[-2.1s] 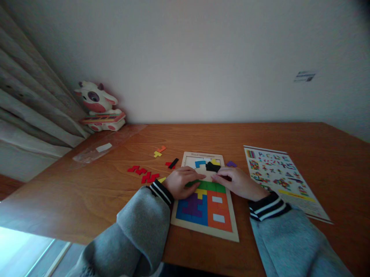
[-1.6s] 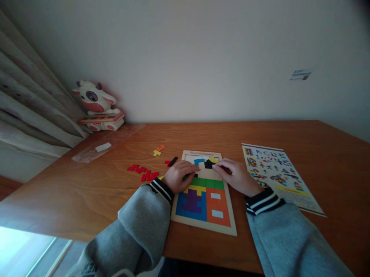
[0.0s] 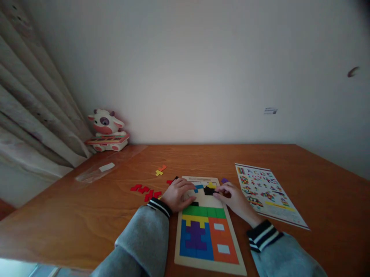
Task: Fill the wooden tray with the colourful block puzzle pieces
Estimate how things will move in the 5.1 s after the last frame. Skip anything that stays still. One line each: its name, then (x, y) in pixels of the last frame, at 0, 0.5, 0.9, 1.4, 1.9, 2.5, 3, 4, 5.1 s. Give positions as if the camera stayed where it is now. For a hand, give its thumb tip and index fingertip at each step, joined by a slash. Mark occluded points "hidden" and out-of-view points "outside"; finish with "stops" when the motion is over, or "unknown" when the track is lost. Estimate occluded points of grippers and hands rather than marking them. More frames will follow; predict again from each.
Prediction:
black straight block: (217, 192) (205, 206) (208, 207) stops
black straight block: (210, 189) (210, 189) (210, 189) (210, 189) (211, 191) (211, 192) (210, 195) (217, 192) (214, 192)
yellow T-shaped block: (212, 185) (212, 185) (212, 185) (212, 185) (212, 185) (212, 185) (212, 185) (205, 187) (204, 187)
left hand: (194, 199)/(197, 190) (191, 202)/(201, 200) (194, 210)/(206, 210) (196, 191)/(199, 183) (197, 194)/(197, 188) (197, 193)/(201, 187) (195, 192)/(196, 189) stops
right hand: (215, 193)/(216, 193) (208, 203)/(208, 205) (213, 179)/(211, 181) (212, 196)/(209, 186) (209, 196)/(207, 186) (209, 195)/(208, 183) (208, 198)/(206, 187) (211, 193)/(207, 189) (211, 194)/(204, 191)

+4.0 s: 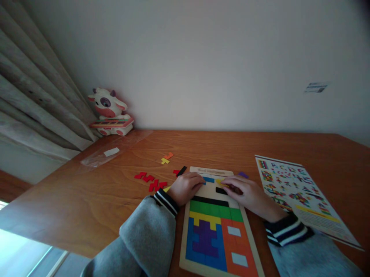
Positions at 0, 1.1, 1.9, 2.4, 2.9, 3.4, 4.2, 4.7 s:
black straight block: (223, 192) (227, 190) (235, 172) (232, 171) stops
black straight block: (234, 189) (230, 189) (235, 170) (233, 169) (230, 167) stops
yellow T-shaped block: (220, 183) (218, 183) (224, 166) stops
blue L-shaped block: (209, 180) (209, 180) (185, 166) stops
small white block: hidden hidden (216, 177) hidden hidden hidden (220, 174) (223, 170)
left hand: (203, 184)/(206, 185) (206, 186)/(208, 185) (179, 168)/(183, 169) (204, 184)/(210, 179) (207, 186)/(208, 185) (191, 170)/(194, 169) (181, 177)/(184, 173) (181, 182)/(183, 172)
right hand: (225, 188)/(220, 184) (225, 190)/(216, 186) (229, 170)/(225, 166) (219, 181)/(214, 178) (215, 185)/(211, 179) (216, 187)/(213, 182) (222, 176)/(221, 176) (229, 172)/(226, 168)

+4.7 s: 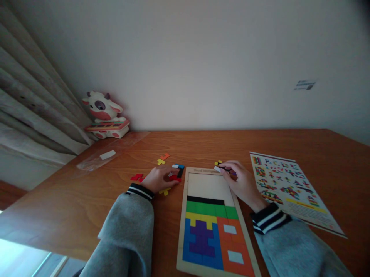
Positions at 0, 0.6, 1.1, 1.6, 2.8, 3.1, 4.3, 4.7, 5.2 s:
red Z-shaped block: (175, 178) (208, 185) (223, 188) (223, 196) (224, 198) (226, 201) stops
left hand: (177, 182)/(178, 172) (205, 193)/(210, 189) (203, 194)/(208, 193) (203, 194)/(207, 194) (201, 194)/(208, 194) (200, 194)/(208, 194) (201, 196)/(210, 194) (164, 180)/(169, 174) (149, 192)/(155, 183)
right hand: (223, 170)/(220, 167) (205, 188)/(201, 180) (222, 187)/(221, 187) (223, 199)/(222, 193) (224, 201)/(221, 194) (221, 194)/(225, 194) (217, 183)/(227, 191) (220, 182)/(226, 189) (220, 182)/(224, 188)

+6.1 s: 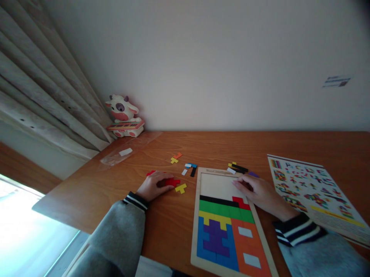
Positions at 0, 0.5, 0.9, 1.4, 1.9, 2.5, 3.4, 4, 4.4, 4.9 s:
red Z-shaped block: (174, 183) (176, 182) (176, 181) (176, 180) (175, 180) (177, 180) (198, 181) (218, 179) (223, 183) (225, 181)
red Z-shaped block: hidden hidden hidden hidden hidden (170, 185) (192, 184) (212, 182) (215, 185) (216, 185)
left hand: (172, 187)/(173, 177) (172, 186)/(176, 182) (172, 185)/(175, 183) (173, 188)/(175, 181) (172, 185)/(175, 183) (179, 184)/(178, 178) (197, 184)/(200, 180) (219, 186)/(217, 180) (217, 192)/(219, 186) (210, 193)/(218, 189)
right hand: (235, 183)/(239, 190) (234, 183)/(239, 189) (235, 184)/(238, 190) (234, 184)/(238, 189) (234, 184)/(238, 190) (234, 185)/(238, 190) (234, 181)/(237, 187) (231, 179)/(230, 181) (226, 183)/(222, 180) (230, 181)/(224, 176)

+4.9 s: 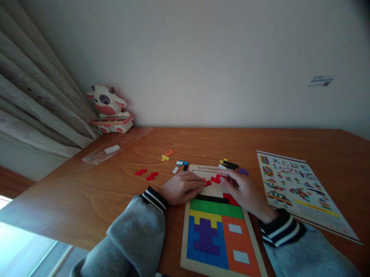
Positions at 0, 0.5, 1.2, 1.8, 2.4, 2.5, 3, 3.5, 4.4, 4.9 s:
red Z-shaped block: (217, 179) (218, 190) (221, 194) stops
red Z-shaped block: (207, 183) (205, 180) (206, 180) (207, 181) (201, 179) (202, 179) (208, 187) (214, 191) stops
red Z-shaped block: (152, 176) (152, 176) (152, 176) (152, 176) (152, 176) (152, 176) (152, 176) (152, 176) (167, 177) (175, 178)
left hand: (201, 192)/(210, 188) (200, 190)/(207, 185) (201, 188)/(211, 182) (203, 192)/(210, 186) (204, 183)/(202, 179) (204, 182)/(204, 179) (207, 193)/(212, 191) (203, 198)/(219, 197) (159, 174)/(159, 176) (175, 178)/(178, 173)
right hand: (221, 179)/(216, 174) (219, 185)/(218, 187) (221, 184)/(217, 186) (221, 183)/(215, 183) (220, 184)/(215, 183) (220, 184)/(215, 183) (220, 185)/(216, 184) (220, 189)/(215, 187) (220, 185)/(216, 184) (220, 185)/(216, 184)

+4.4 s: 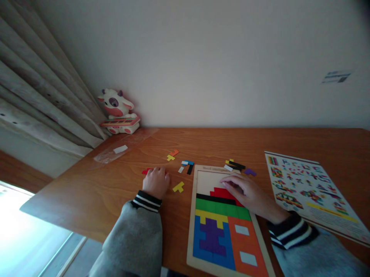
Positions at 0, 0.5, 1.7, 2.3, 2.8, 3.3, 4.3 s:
red Z-shaped block: (174, 176) (181, 177) (212, 191) stops
red Z-shaped block: (147, 172) (147, 172) (147, 172) (154, 171) (160, 170) (196, 167) (202, 186)
left hand: (165, 173)/(165, 175) (181, 178)/(183, 172) (207, 195)/(211, 192) (163, 167)/(159, 161) (160, 171)/(162, 168) (198, 168)/(195, 161) (203, 184)/(201, 186)

